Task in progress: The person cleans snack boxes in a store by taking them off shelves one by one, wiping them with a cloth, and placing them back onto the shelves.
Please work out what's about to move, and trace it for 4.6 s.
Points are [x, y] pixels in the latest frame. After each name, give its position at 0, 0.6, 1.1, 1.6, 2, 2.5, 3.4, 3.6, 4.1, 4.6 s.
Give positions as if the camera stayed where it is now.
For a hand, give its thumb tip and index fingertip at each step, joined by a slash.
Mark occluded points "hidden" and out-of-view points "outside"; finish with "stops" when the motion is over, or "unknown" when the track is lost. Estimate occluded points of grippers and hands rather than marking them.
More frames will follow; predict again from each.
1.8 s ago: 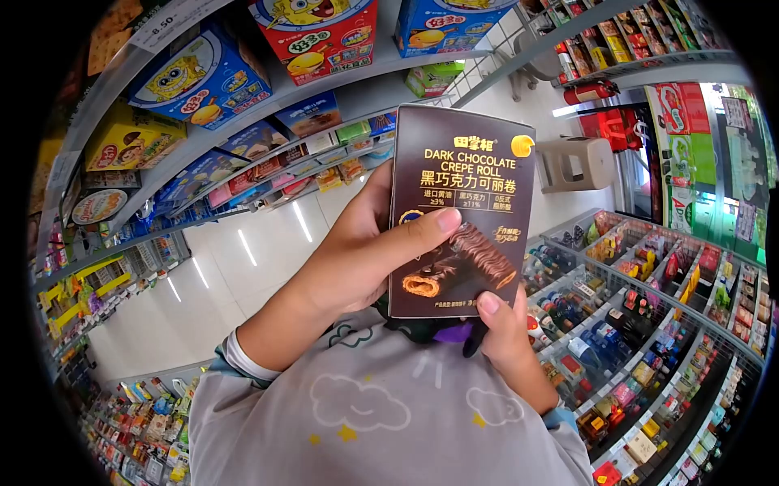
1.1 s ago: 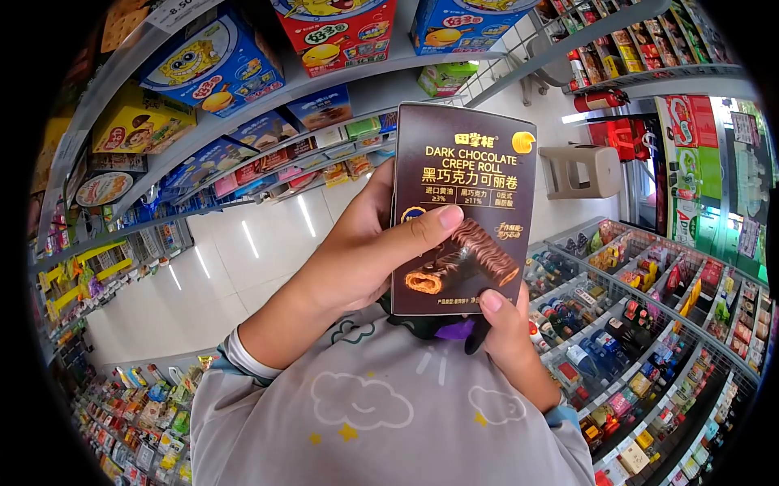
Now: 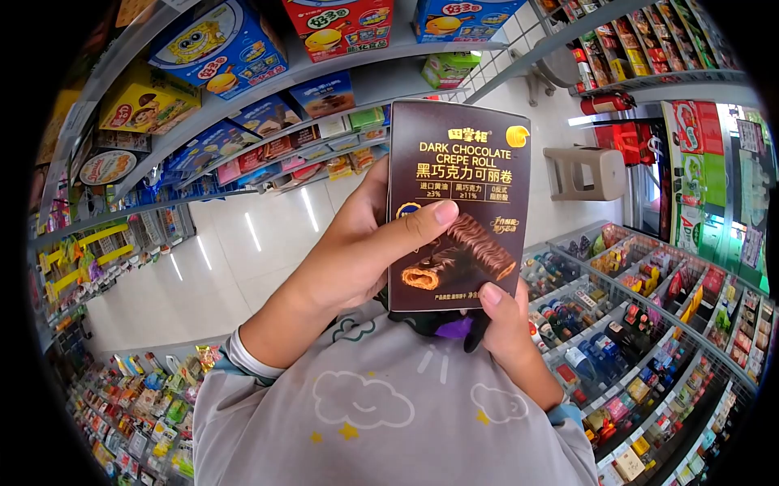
dark chocolate crepe roll box: [458, 207] [401, 209] [408, 198] [411, 128] [412, 99] [410, 93] [404, 83] [402, 78] [392, 80] hidden
purple and gray cleaning cloth: [455, 328] [478, 313] [475, 287] [463, 223] [457, 183] [456, 173] [441, 153] [438, 145] [426, 127] [425, 120]
left hand: [454, 206]/[440, 160] [382, 249]/[375, 184] [360, 224]/[375, 165] [384, 181]/[357, 119] [384, 149]/[367, 107] [383, 149]/[370, 101] [377, 141]/[365, 101] [378, 132]/[366, 95] [379, 115]/[368, 78] [385, 109]/[375, 82]
right hand: [478, 288]/[458, 239] [458, 279]/[460, 233] [457, 244]/[482, 167] [445, 161]/[451, 111] [447, 113]/[445, 90] [444, 102]/[442, 87] [428, 78]/[428, 71] [426, 67]/[426, 63] [418, 52]/[413, 55] [420, 50]/[417, 54]

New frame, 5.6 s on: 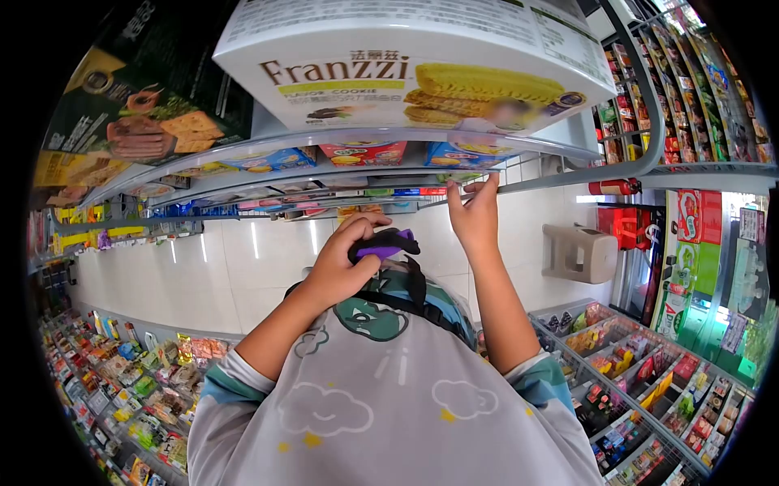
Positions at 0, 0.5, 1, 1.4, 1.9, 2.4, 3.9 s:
green hexagonal snack box: [472, 180] [463, 178] [466, 184] [462, 219] [417, 286] [403, 317] [285, 323]
purple and gray cleaning cloth: [383, 248] [370, 271] [369, 280] [376, 300] [378, 328] [372, 360] [249, 362]
left hand: [371, 256]/[368, 247] [350, 270]/[360, 250] [361, 270]/[361, 270] [384, 290]/[376, 285] [408, 337]/[375, 244] [397, 372]/[354, 266] [264, 356]/[281, 317]
right hand: [454, 184]/[487, 173] [449, 176]/[474, 175] [447, 192]/[491, 179] [450, 244]/[492, 220] [415, 330]/[431, 303] [411, 361]/[440, 335] [292, 347]/[300, 287]

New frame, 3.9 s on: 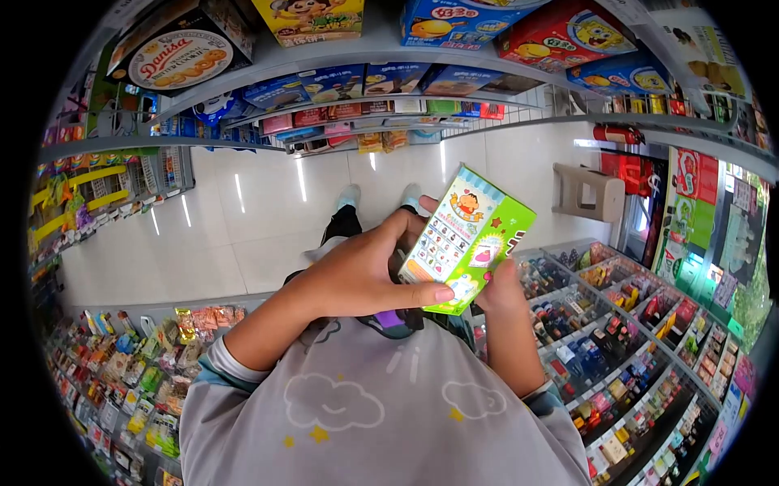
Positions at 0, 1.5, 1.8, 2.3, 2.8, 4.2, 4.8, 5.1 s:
green hexagonal snack box: [467, 241] [468, 324] [467, 318] [483, 335] [495, 343] [497, 255] [479, 222] [488, 233]
purple and gray cleaning cloth: [392, 318] [418, 334] [415, 330] [432, 343] [446, 345] [442, 297] [472, 295] [494, 337]
left hand: [446, 297]/[425, 239] [471, 311]/[462, 282] [467, 301]/[459, 279] [484, 322]/[485, 301] [504, 330]/[501, 304] [506, 239]/[504, 251] [495, 214]/[490, 218] [498, 221]/[490, 234]
right hand: [512, 267]/[446, 195] [490, 327]/[493, 303] [486, 321]/[494, 298] [486, 342]/[512, 325] [499, 345]/[524, 335] [423, 331]/[444, 304] [511, 329]/[506, 312] [547, 353]/[534, 327]

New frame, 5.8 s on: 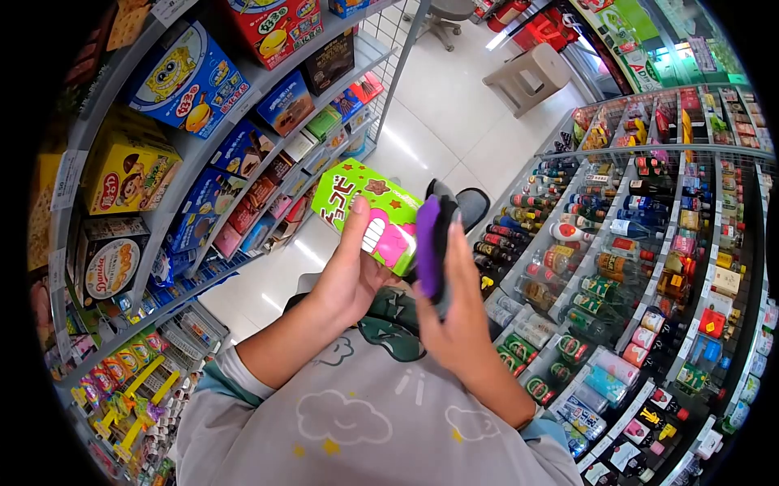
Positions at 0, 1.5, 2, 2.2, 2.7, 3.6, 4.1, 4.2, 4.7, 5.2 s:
green hexagonal snack box: [369, 216] [418, 259] [454, 321] [475, 300] [510, 272] [449, 279] [347, 210] [338, 207] [329, 238] [341, 264]
purple and gray cleaning cloth: [433, 247] [483, 224] [452, 247] [454, 228] [451, 202] [446, 188] [463, 147] [417, 150] [397, 187] [402, 202]
left hand: [360, 200]/[405, 213] [436, 321]/[435, 254] [459, 338]/[483, 269] [487, 312]/[506, 246] [511, 282]/[505, 222] [487, 313]/[454, 221] [385, 268]/[293, 146] [377, 263]/[292, 143] [363, 279]/[305, 157] [378, 284]/[321, 181]
right hand: [417, 294]/[448, 226] [522, 256]/[461, 231] [477, 245]/[438, 255] [477, 225]/[448, 238] [467, 199]/[446, 223] [437, 200]/[425, 208] [445, 336]/[427, 257] [441, 334]/[406, 263] [409, 324]/[378, 256] [422, 322]/[386, 229]

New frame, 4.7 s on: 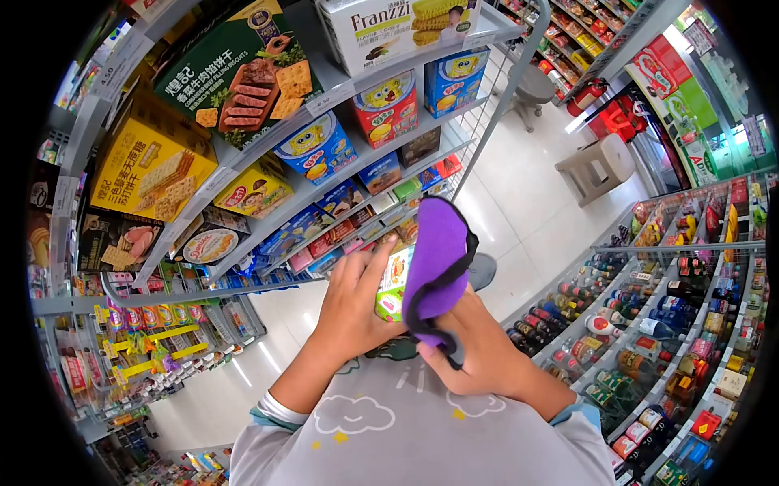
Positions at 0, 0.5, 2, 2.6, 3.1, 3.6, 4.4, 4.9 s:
green hexagonal snack box: [394, 286] [397, 303] [369, 320] [396, 325] [419, 328] [370, 244] [392, 250] [413, 250]
purple and gray cleaning cloth: [438, 270] [439, 278] [416, 260] [398, 263] [416, 249] [410, 286] [443, 298] [447, 288]
left hand: [407, 316]/[393, 237] [415, 322]/[399, 252] [364, 252]/[394, 249] [379, 254]/[393, 239] [416, 267]/[405, 230] [353, 244]/[394, 229] [358, 261]/[381, 238] [418, 264]/[397, 233]
right hand: [424, 343]/[419, 302] [432, 343]/[427, 290] [393, 335]/[389, 280] [399, 317]/[394, 269] [426, 249]/[446, 191] [419, 316]/[433, 250] [446, 310]/[470, 243] [464, 287]/[460, 253]

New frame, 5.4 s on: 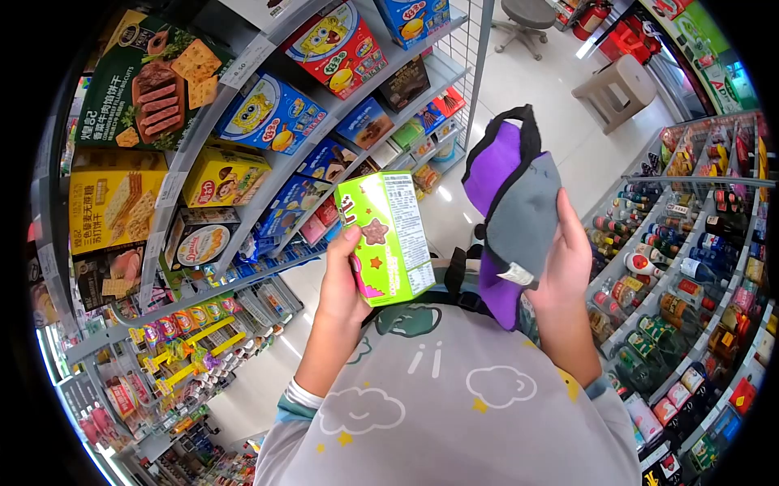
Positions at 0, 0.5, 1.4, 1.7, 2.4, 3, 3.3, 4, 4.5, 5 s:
green hexagonal snack box: [385, 238] [383, 232] [380, 236] [380, 237] [390, 163] [368, 189] [364, 175] [390, 168] [394, 226] [398, 278]
purple and gray cleaning cloth: [514, 216] [485, 222] [475, 233] [475, 235] [394, 235] [388, 215] [394, 193] [439, 190] [469, 219] [463, 293]
left hand: [348, 227]/[380, 210] [338, 220]/[381, 198] [333, 225]/[374, 204] [332, 225]/[375, 207] [394, 214]/[388, 179] [374, 210]/[359, 179] [351, 162]/[352, 153] [372, 187]/[401, 155] [461, 215]/[420, 203] [401, 302]/[402, 272]
right hand: [563, 195]/[525, 173] [536, 207]/[499, 191] [524, 226]/[484, 204] [523, 229]/[485, 207] [414, 267]/[409, 192] [401, 193]/[409, 134] [418, 194]/[409, 141] [486, 220]/[444, 184] [486, 228]/[430, 180] [505, 295]/[451, 253]

